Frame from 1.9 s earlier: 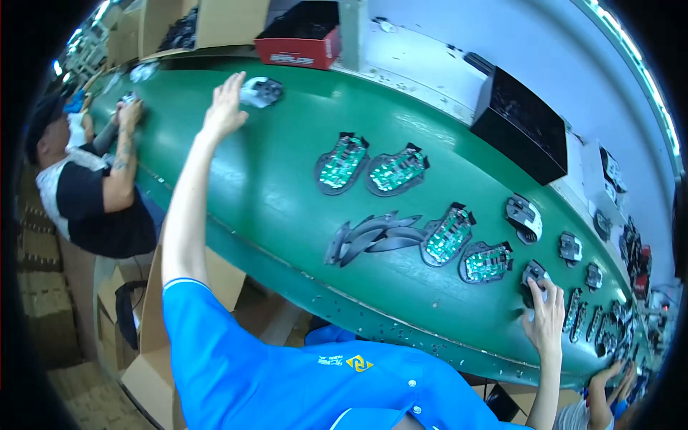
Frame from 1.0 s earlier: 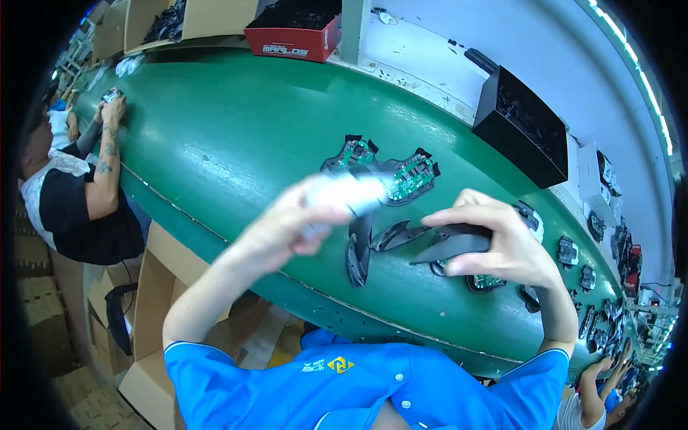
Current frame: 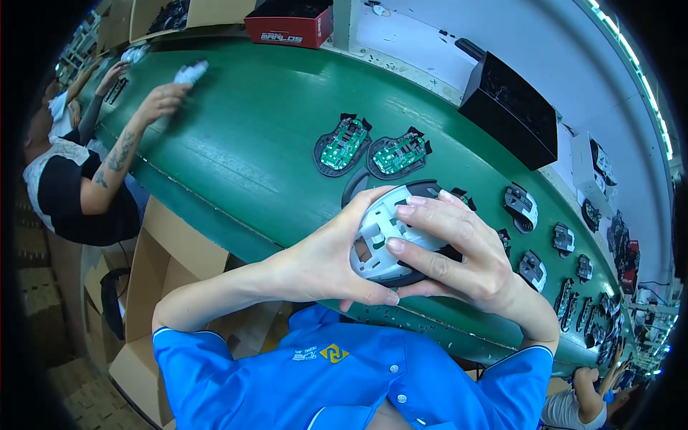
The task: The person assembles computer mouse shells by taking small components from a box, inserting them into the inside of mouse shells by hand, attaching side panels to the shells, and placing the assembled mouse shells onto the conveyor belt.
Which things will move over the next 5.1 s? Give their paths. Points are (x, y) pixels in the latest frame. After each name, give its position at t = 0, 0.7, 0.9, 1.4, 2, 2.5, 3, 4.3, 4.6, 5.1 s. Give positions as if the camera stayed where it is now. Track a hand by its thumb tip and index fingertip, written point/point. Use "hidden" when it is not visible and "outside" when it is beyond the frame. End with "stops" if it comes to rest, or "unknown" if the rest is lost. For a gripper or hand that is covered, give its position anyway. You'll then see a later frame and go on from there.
white and black mouse shell: (400, 234) (418, 244) (413, 235) (417, 235) (410, 226) (330, 169) (300, 140) (404, 251) (403, 248) (413, 215)
black curved side panel: (414, 273) (411, 287) (402, 277) (409, 272) (417, 254) (307, 197) (259, 186) (391, 219) (385, 219) (389, 203)
small black plastic insert: hidden hidden hidden hidden hidden hidden hidden (411, 241) (410, 237) (417, 210)
left hand: (393, 298)/(398, 191) (379, 304)/(390, 201) (381, 291)/(384, 192) (396, 293)/(395, 194) (393, 278)/(396, 196) (305, 182)/(318, 165) (260, 147)/(300, 149) (400, 249)/(412, 216) (405, 246)/(414, 211) (406, 210)/(411, 184)
right hand: (408, 295)/(395, 245) (448, 301)/(423, 168) (440, 278)/(457, 220) (451, 265)/(460, 178) (436, 257)/(423, 182) (517, 134)/(511, 115) (486, 100)/(490, 93) (447, 268)/(428, 243) (439, 251)/(425, 233) (421, 222)/(432, 175)

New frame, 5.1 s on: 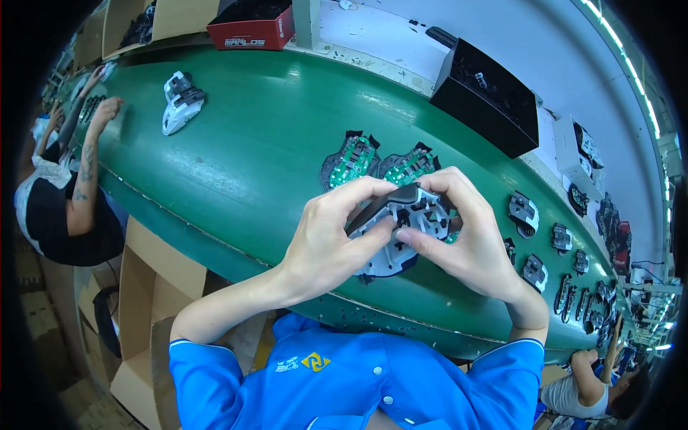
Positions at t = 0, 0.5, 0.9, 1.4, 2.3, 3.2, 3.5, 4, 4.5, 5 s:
white and black mouse shell: (398, 228) (410, 216) (418, 230) (421, 230) (498, 183) stops
white and black mouse shell: (183, 113) (183, 113) (183, 113) (183, 113) (183, 113) (219, 120) (318, 190) (357, 234) (352, 239) (381, 248)
black curved side panel: (374, 209) (372, 202) (378, 225) (387, 214) hidden hidden hidden hidden hidden hidden
black curved side panel: hidden hidden hidden hidden (273, 192) (293, 144) (338, 214) (376, 272) (373, 278) (392, 287)
black curved side panel: hidden hidden hidden hidden (309, 212) (290, 205) stops
small black plastic insert: (402, 220) (406, 210) (417, 225) (418, 226) hidden hidden hidden hidden hidden hidden
left hand: (391, 222)/(394, 193) (389, 209)/(388, 178) (386, 248)/(394, 193) (399, 254)/(406, 174) (278, 240)/(295, 228) (216, 139)/(203, 118) (297, 200)/(317, 165) (344, 310)/(346, 173) (345, 305)/(334, 196) (363, 306)/(361, 206)
right hand: (406, 232)/(415, 184) (394, 230)/(453, 158) (410, 242)/(459, 178) (415, 248)/(445, 173) (382, 186)/(365, 157) (313, 140)/(308, 133) (384, 208)/(372, 183) (411, 260)/(401, 235) (399, 267)/(401, 234) (403, 303)/(379, 167)

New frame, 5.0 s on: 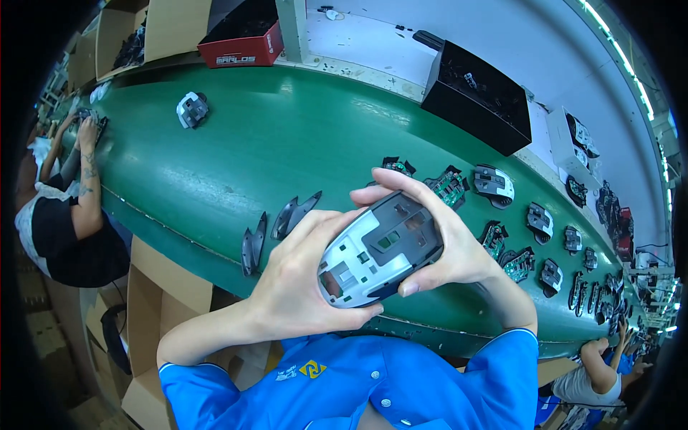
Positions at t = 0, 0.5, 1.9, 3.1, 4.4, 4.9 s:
white and black mouse shell: (380, 249) (382, 233) (365, 199) (382, 225) (403, 223) (353, 118)
black curved side panel: (392, 285) (389, 263) (335, 187) (352, 213) (374, 206) (377, 188)
small black plastic insert: hidden hidden (382, 211) (380, 219) (397, 217) hidden
left hand: (366, 305)/(359, 211) (376, 287)/(369, 202) (336, 185)/(380, 189) (375, 216)/(384, 198) (379, 238)/(375, 181) (200, 126)/(174, 109)
right hand: (403, 298)/(373, 174) (397, 270)/(389, 178) (391, 216)/(408, 198) (418, 239)/(402, 211) (394, 233)/(425, 184) (370, 123)/(354, 101)

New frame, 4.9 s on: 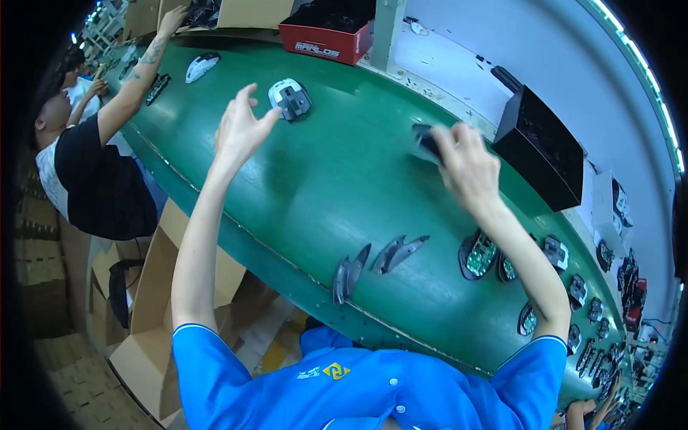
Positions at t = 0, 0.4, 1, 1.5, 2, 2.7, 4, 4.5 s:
white and black mouse shell: (432, 145) (441, 188) stops
white and black mouse shell: (289, 99) (299, 103) (402, 173) (441, 266) (438, 278) (449, 281) (462, 275) (382, 205)
black curved side panel: (398, 254) (394, 233) (475, 241) (467, 336) (494, 343) (509, 347) (502, 331) (365, 204)
left hand: (276, 111)/(249, 86) (274, 107)/(312, 81) (419, 201)/(399, 153) (412, 334)/(435, 210) (408, 327)/(430, 231) (415, 320)/(445, 233) (445, 320)/(456, 238) (319, 188)/(373, 203)
right hand: (447, 155)/(439, 131) (408, 279)/(389, 258) (493, 272)/(496, 249) (474, 300)/(477, 277) (460, 313)/(486, 261) (466, 313)/(490, 232) (467, 317)/(473, 225) (557, 147)/(556, 140)

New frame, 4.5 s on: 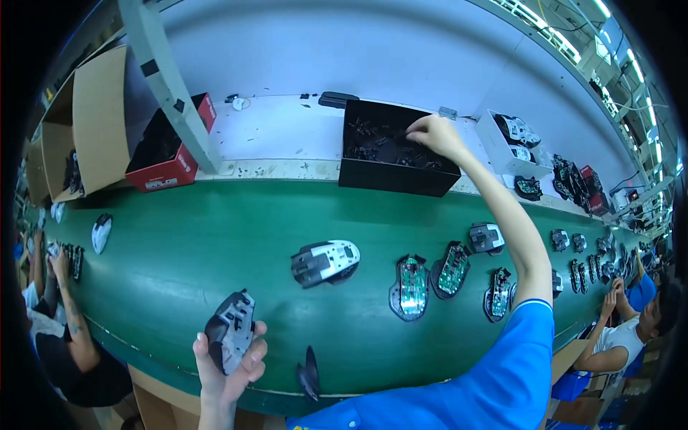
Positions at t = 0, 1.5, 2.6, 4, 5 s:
white and black mouse shell: (231, 330) (257, 299) (317, 374) (329, 342) (343, 339)
black curved side panel: (216, 339) (252, 317) (324, 323) (312, 316) (329, 315)
small black plastic insert: hidden hidden (320, 367) (324, 336) (338, 334)
left hand: (192, 333)/(248, 313) (224, 295)/(270, 291) (308, 368)/(338, 353) (309, 342)/(303, 312) (328, 354)/(312, 318)
right hand: (410, 136)/(408, 129) (357, 144)/(370, 145) (360, 370)/(342, 366) (333, 351)/(329, 289) (344, 348)/(350, 294)

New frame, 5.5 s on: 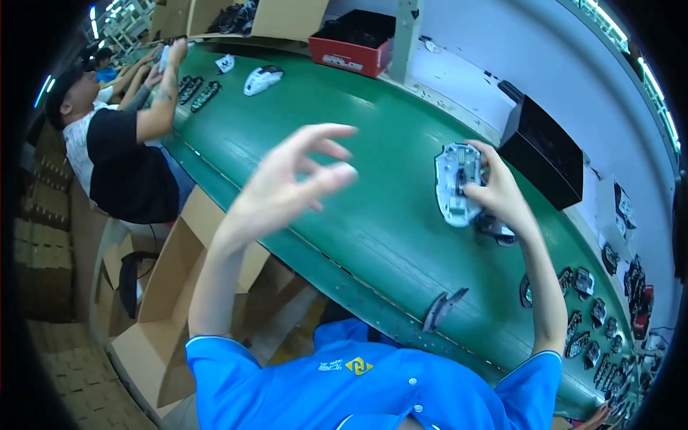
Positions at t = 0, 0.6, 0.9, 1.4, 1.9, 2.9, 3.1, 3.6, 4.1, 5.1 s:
white and black mouse shell: (459, 184) (450, 210) stops
white and black mouse shell: (263, 80) (256, 79) (300, 81) (373, 206) (412, 229) (437, 254) (438, 256) (439, 265) (441, 267) (450, 270)
black curved side panel: (443, 309) (443, 309) (431, 300) (381, 278) (487, 265) (448, 285) (443, 288) (445, 294) (447, 301) (452, 300)
left hand: (347, 175)/(346, 132) (261, 88)/(250, 82) (306, 81)/(295, 83) (368, 203)/(376, 204) (400, 299)/(396, 183) (423, 310)/(427, 204) (423, 312)/(426, 216) (422, 315)/(427, 227) (417, 319)/(428, 232) (429, 315)/(441, 236)
right hand: (468, 190)/(467, 144) (477, 314)/(461, 284) (424, 311)/(418, 287) (384, 286)/(381, 248) (496, 267)/(494, 253) (452, 283)/(465, 261) (449, 287)/(470, 260) (456, 293)/(475, 253) (461, 301)/(477, 271) (467, 303)/(478, 208)

